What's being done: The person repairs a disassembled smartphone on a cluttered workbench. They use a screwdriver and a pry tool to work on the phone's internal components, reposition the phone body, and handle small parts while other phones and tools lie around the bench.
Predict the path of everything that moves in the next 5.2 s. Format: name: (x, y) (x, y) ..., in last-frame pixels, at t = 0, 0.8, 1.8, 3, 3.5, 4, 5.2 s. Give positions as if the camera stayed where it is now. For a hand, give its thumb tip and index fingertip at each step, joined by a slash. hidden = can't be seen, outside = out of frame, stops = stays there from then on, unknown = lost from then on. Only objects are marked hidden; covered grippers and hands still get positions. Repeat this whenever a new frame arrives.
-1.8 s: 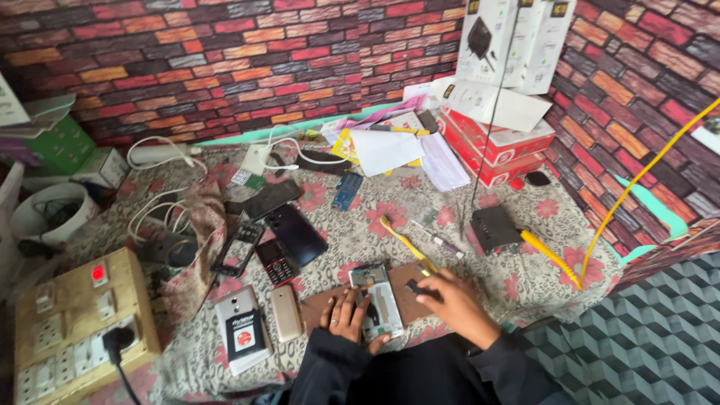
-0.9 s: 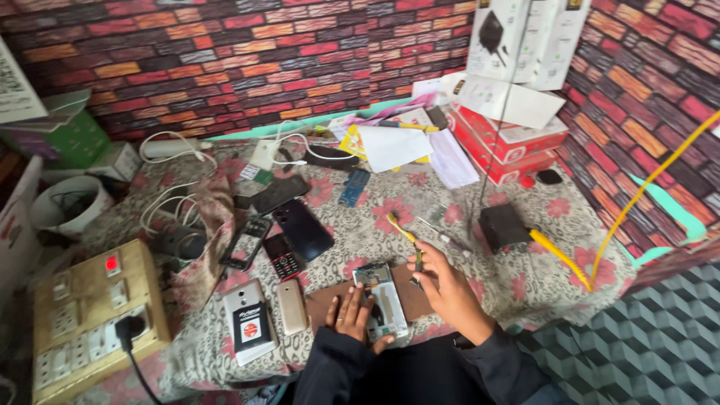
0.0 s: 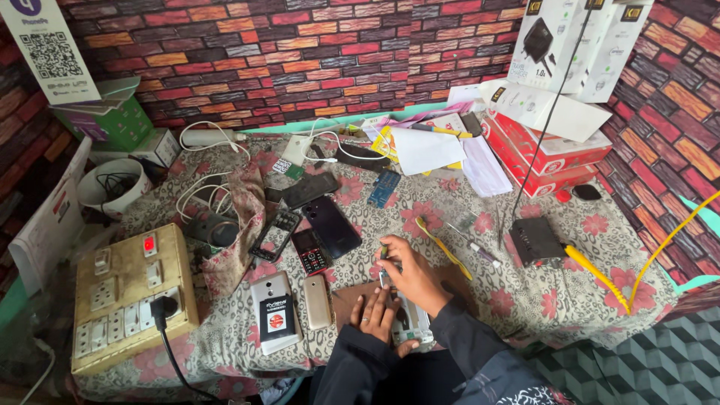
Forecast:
small green-handled screwdriver: (382, 263) (381, 265) (411, 234) (417, 246) (413, 245) (401, 250) (402, 254)
right hand: (380, 263)/(383, 239) (380, 263)/(378, 239) (401, 241)/(416, 214) (414, 253)/(423, 230) (406, 252)/(418, 232) (396, 259)/(404, 237) (398, 262)/(406, 241)

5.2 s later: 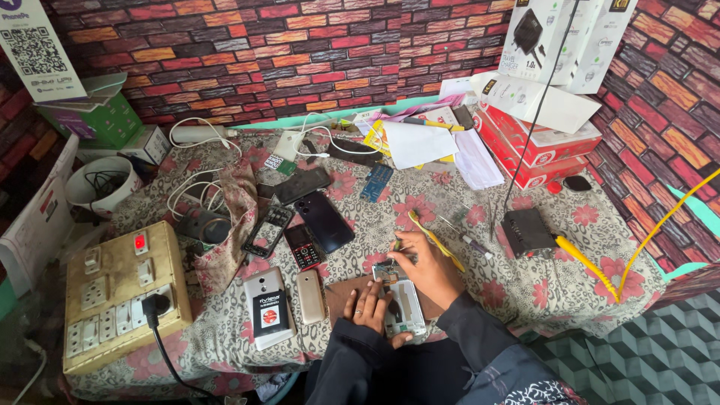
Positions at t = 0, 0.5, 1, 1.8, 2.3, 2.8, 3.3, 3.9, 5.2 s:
small green-handled screwdriver: (396, 247) (396, 246) (394, 244) (464, 237) (467, 245) (469, 254) stops
yellow toothbrush: (438, 241) (438, 241) (438, 241) (438, 241) (430, 233) (414, 272) (400, 283) (420, 284) (436, 326)
right hand: (392, 256)/(400, 235) (391, 255)/(399, 233) (390, 254)/(394, 232) (470, 247)/(461, 223) (431, 241)/(439, 236) (433, 280)/(424, 267) (424, 290)/(410, 277) (442, 294)/(432, 281) (457, 339)/(447, 323)

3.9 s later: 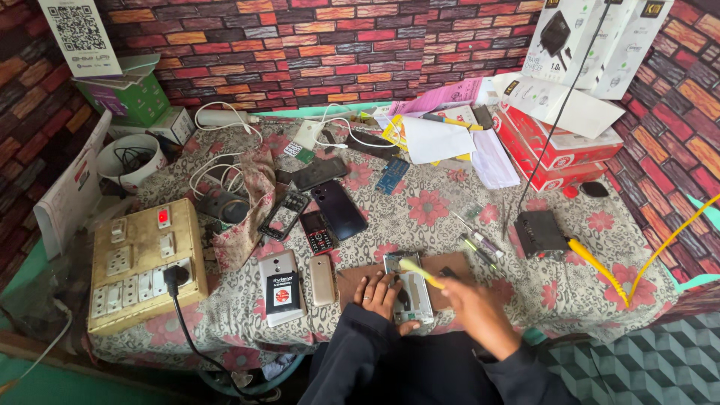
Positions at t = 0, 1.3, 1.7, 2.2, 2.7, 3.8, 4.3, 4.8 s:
yellow toothbrush: (429, 277) (443, 317) (436, 343) (493, 275) (482, 276) stops
small black phone part: (449, 275) (449, 275) (449, 275) (449, 275) (453, 280) (410, 318) stops
left hand: (417, 325)/(397, 280) (417, 326)/(394, 279) (416, 333)/(394, 278) (414, 328)/(393, 275) (411, 331)/(391, 274) (383, 337)/(380, 327) (392, 324)/(399, 318) (393, 319)/(402, 319)
right hand: (448, 289)/(439, 276) (460, 334)/(452, 319) (453, 366)/(445, 342) (496, 291)/(497, 272) (456, 294)/(462, 282) (425, 329)/(421, 314) (424, 327)/(420, 314) (436, 324)/(431, 305)

